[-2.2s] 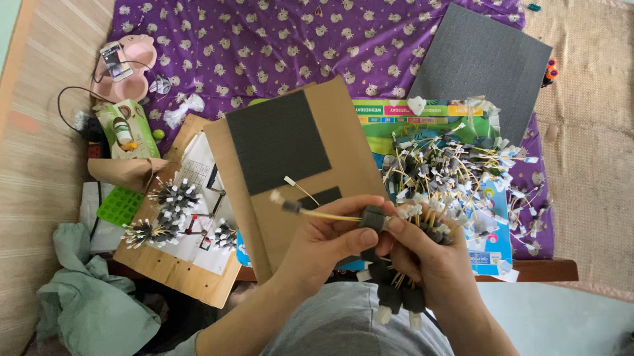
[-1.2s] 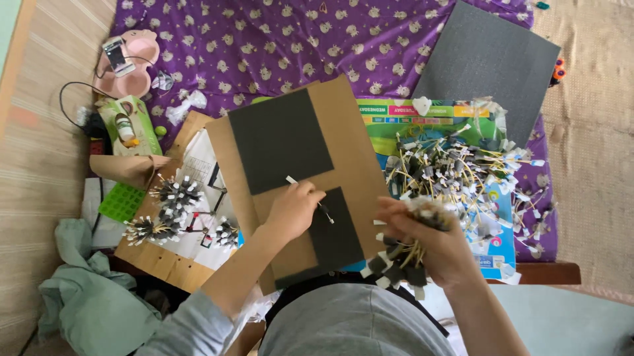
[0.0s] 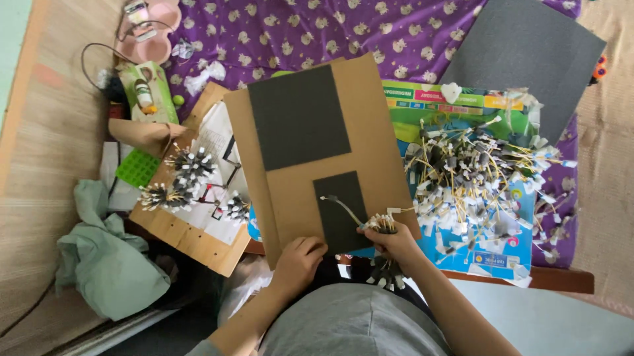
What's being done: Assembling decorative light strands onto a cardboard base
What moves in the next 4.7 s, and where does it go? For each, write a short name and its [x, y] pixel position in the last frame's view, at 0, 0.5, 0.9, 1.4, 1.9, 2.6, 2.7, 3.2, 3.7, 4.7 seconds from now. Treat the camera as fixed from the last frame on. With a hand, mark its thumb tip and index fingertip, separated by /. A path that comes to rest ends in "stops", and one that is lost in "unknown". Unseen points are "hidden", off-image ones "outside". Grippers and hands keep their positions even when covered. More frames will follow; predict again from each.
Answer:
bundle of foam-wrapped yellow wires: [384, 252] [385, 249] [416, 245] [419, 235] [423, 241] [429, 243] [429, 244] [431, 249] [435, 265] [441, 232]
yellow wire with white connectors: [349, 211] [349, 210] [373, 187] [370, 161] [370, 163] [373, 163] [373, 164] [367, 171] [345, 254] [376, 153]
dark gray foam strip: hidden [227, 206] [348, 208] [341, 191] [391, 196] [394, 196] [394, 197] [390, 202] [386, 211] [418, 180]
left hand: [323, 254]/[326, 247] [191, 202]/[202, 188] [358, 226]/[355, 177] [340, 195]/[337, 190] [392, 193]/[378, 205] [397, 198]/[382, 207] [399, 199]/[385, 209] [397, 212]/[389, 189] [374, 187]/[394, 171] [391, 186]/[409, 184]
right hand: [366, 230]/[360, 231] [366, 229]/[363, 232] [407, 210]/[408, 207] [412, 198]/[419, 190] [404, 209]/[411, 206] [407, 209]/[414, 207] [408, 212]/[416, 209] [408, 229]/[410, 219] [419, 243]/[420, 236] [439, 195]/[449, 191]

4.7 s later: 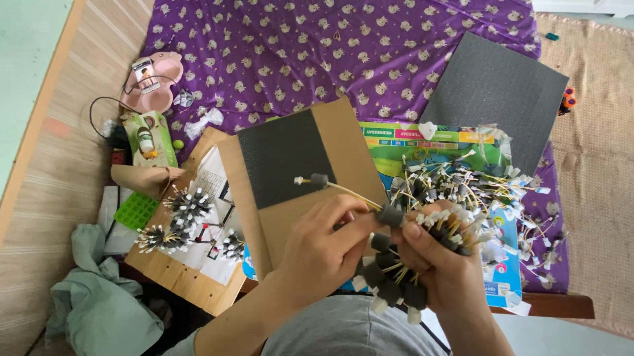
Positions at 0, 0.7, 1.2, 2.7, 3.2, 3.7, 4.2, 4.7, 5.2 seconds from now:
bundle of foam-wrapped yellow wires: [414, 262] [410, 264] [402, 267] [401, 268] [380, 257] [391, 255] [413, 256] [409, 256] [413, 270]
yellow wire with white connectors: [352, 194] [328, 218] [323, 221] hidden hidden hidden hidden hidden hidden
yellow wire with white connectors: hidden hidden hidden [386, 210] [365, 204] [355, 201] [368, 184] [370, 185] [336, 221]
dark gray foam strip: [389, 216] [377, 223] hidden hidden hidden hidden hidden hidden hidden
dark gray foam strip: hidden hidden hidden hidden [314, 206] [340, 227] [375, 223] [377, 221] [373, 228]
left hand: [365, 223]/[381, 220] [376, 245]/[382, 203] [376, 236]/[379, 224] [354, 212]/[352, 204] [319, 192]/[327, 194] [348, 223]/[344, 181] [377, 219]/[357, 187] [382, 216]/[352, 200] [359, 220]/[370, 213]
right hand: [409, 229]/[418, 224] [400, 231]/[399, 225] [387, 229]/[388, 231] [385, 235]/[380, 239] [364, 227]/[369, 233] [381, 218]/[378, 221] [395, 226]/[409, 225] [387, 232]/[401, 229] [400, 243]/[404, 239]

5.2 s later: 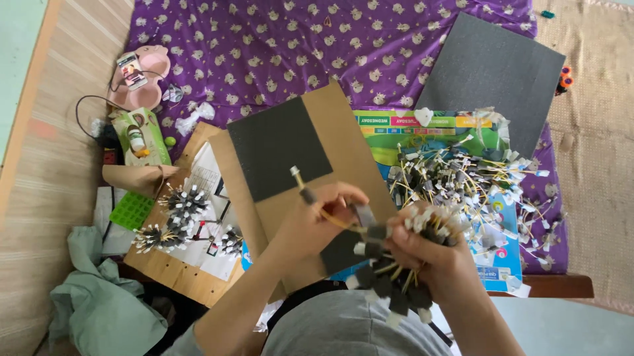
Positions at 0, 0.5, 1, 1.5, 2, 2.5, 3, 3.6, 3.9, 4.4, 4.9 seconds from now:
bundle of foam-wrapped yellow wires: [408, 262] [420, 266] [419, 258] [421, 260] [418, 265] [411, 261] [534, 281] [526, 268] [492, 255] [421, 232] [427, 209]
yellow wire with white connectors: [329, 216] [347, 239] [349, 194] [336, 200] [330, 233] [386, 231] hidden hidden hidden hidden hidden
yellow wire with white connectors: hidden hidden hidden hidden hidden hidden hidden hidden [363, 185] [382, 184] [363, 195]
small bunch of yellow wires: hidden hidden hidden hidden hidden hidden [435, 189] [411, 157] [359, 168] [367, 166] [351, 168]
dark gray foam strip: [368, 221] [379, 222] [391, 218] [384, 217] [380, 230] hidden hidden hidden hidden hidden hidden
left hand: [353, 212]/[363, 205] [373, 220]/[388, 160] [371, 244]/[385, 235] [383, 242]/[383, 183] [379, 249]/[374, 190] [392, 274]/[385, 278] [443, 211]/[424, 179] [377, 150]/[382, 154] [352, 168]/[352, 166] [371, 179]/[371, 179] [347, 178]/[344, 176]
right hand: [395, 235]/[399, 231] [397, 239]/[406, 231] [411, 218]/[412, 226] [399, 233]/[405, 226] [405, 224]/[404, 222] [401, 228]/[385, 220] [531, 245]/[522, 236] [518, 234]/[510, 230] [479, 219]/[465, 218] [400, 197]/[398, 192] [424, 184]/[423, 196]

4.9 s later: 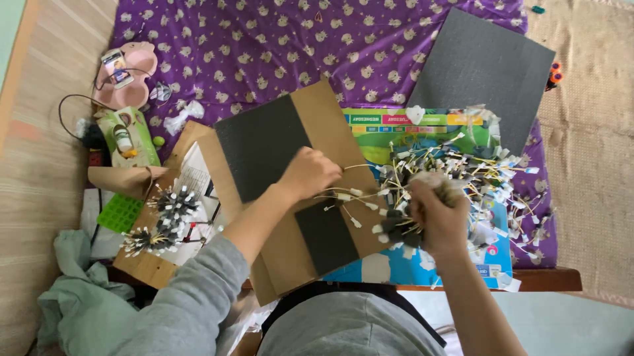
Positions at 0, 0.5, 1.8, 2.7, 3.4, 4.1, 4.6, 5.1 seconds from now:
bundle of foam-wrapped yellow wires: [418, 210] [427, 233] [396, 260] [404, 274] [415, 302] [421, 280] [421, 279] [417, 277]
yellow wire with white connectors: [355, 195] [377, 234] [356, 206] [342, 210] [323, 275] [338, 232] [350, 199] [337, 202]
small bunch of yellow wires: [342, 168] [338, 164] [330, 185] stops
dark gray foam strip: hidden hidden [350, 228] [362, 233] [366, 252] [391, 246] [392, 230] [382, 228]
left hand: [339, 177]/[336, 175] [328, 175]/[336, 160] [356, 235]/[348, 201] [376, 242]/[365, 224] [352, 219]/[375, 209] [386, 278]/[400, 272] [366, 230]/[376, 230] [378, 258]/[387, 200]
right hand: [415, 184]/[413, 197] [410, 205]/[412, 196] [386, 223]/[382, 224] [384, 252]/[388, 240] [387, 278]/[392, 261] [405, 234]/[422, 245] [415, 240]/[413, 237] [401, 244]/[406, 243]

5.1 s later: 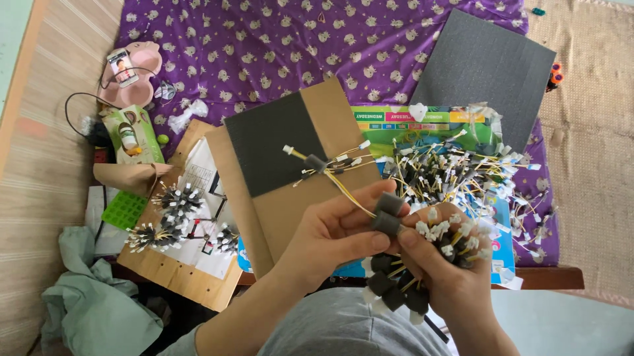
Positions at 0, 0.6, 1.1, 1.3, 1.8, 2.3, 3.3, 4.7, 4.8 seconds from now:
bundle of foam-wrapped yellow wires: [421, 262] [424, 272] [409, 265] [413, 252] [450, 249] [400, 248] [388, 251] [407, 250] [406, 249]
yellow wire with white connectors: [343, 190] [327, 213] [317, 208] [385, 245] hidden hidden hidden hidden hidden
yellow wire with white connectors: [344, 195] [344, 195] [344, 195] [344, 195] [352, 197] [363, 208] [360, 205] [354, 178] [354, 179]
dark gray foam strip: [387, 215] [386, 230] hidden hidden hidden hidden hidden hidden hidden
dark gray foam strip: hidden hidden hidden hidden hidden hidden [260, 179] [373, 215] [373, 215]
left hand: [383, 243]/[392, 187] [391, 250]/[403, 215] [376, 237]/[370, 239] [390, 283]/[354, 288] [348, 209]/[355, 205] [341, 207]/[339, 198] [224, 171]/[246, 166] [381, 213]/[373, 219] [381, 212]/[373, 220]
right hand: [406, 231]/[410, 230] [409, 224]/[408, 230] [389, 224]/[402, 235] [411, 225]/[409, 217] [438, 213]/[436, 204] [378, 223]/[378, 217] [376, 220]/[377, 227] [395, 215]/[390, 214] [394, 215]/[389, 215]

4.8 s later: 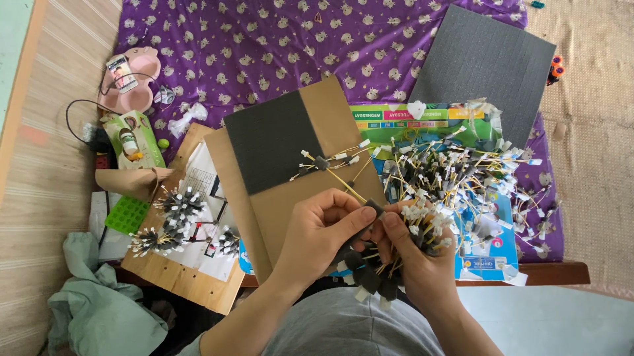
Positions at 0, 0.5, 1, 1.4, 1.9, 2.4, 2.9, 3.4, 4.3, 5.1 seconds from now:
bundle of foam-wrapped yellow wires: [401, 249] [398, 249] [393, 253] [405, 274] [414, 275] [413, 259] [416, 267] [410, 270] [398, 256] [420, 234]
yellow wire with white connectors: [342, 181] [341, 179] [333, 185] [319, 242] [325, 261] [334, 227] [343, 194] [326, 216] [373, 249] hidden
yellow wire with white connectors: [363, 169] [363, 169] [363, 169] [363, 169] [363, 169] [363, 169] [363, 169] [363, 169] [363, 169] [367, 211]
dark gray foam strip: [367, 216] [366, 215] [363, 223] [361, 229] [366, 228] [381, 229] [389, 215] [376, 225] hidden hidden
left hand: [374, 212]/[367, 221] [371, 209]/[365, 220] [371, 205]/[360, 215] [350, 219]/[361, 206] [354, 197]/[359, 195] [373, 247]/[376, 245] [363, 229]/[369, 222] [373, 248]/[383, 202] [380, 297]/[356, 294] [343, 219]/[344, 210]
right hand: [388, 215]/[383, 215] [389, 212]/[383, 215] [370, 233]/[372, 227] [390, 235]/[384, 233] [386, 243]/[385, 244] [398, 214]/[400, 227] [412, 219]/[410, 226] [395, 230]/[393, 231] [382, 233]/[383, 220] [414, 198]/[411, 183]

